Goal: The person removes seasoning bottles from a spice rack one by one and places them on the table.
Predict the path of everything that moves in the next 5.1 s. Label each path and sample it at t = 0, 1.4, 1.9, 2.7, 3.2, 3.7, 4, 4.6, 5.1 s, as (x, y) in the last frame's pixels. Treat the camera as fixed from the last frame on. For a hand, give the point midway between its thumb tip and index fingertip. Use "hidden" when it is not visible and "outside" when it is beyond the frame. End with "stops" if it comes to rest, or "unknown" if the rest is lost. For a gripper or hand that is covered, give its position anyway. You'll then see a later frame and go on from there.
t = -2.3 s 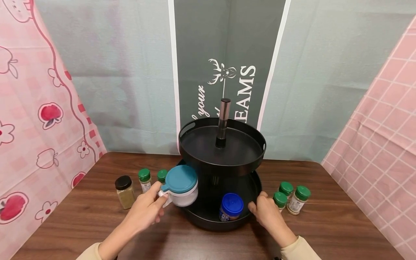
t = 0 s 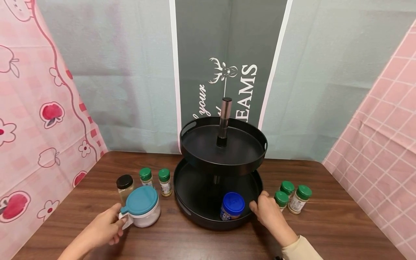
left hand: (127, 223) (133, 209) (150, 206) (184, 208) (198, 205) (223, 205) (231, 205) (243, 210) (244, 210)

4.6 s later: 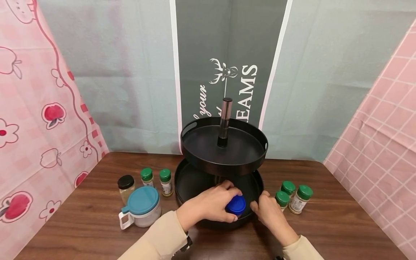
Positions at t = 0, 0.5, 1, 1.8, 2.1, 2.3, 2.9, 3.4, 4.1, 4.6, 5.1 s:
jar with blue lid: (235, 207) (235, 207) (235, 207) (227, 200) (225, 198) (225, 198) (213, 196) (200, 198) (186, 202) (180, 204) (176, 212)
left hand: (244, 210) (245, 210) (245, 211) (238, 199) (235, 196) (234, 196) (222, 195) (208, 197) (196, 200) (188, 205) (181, 213)

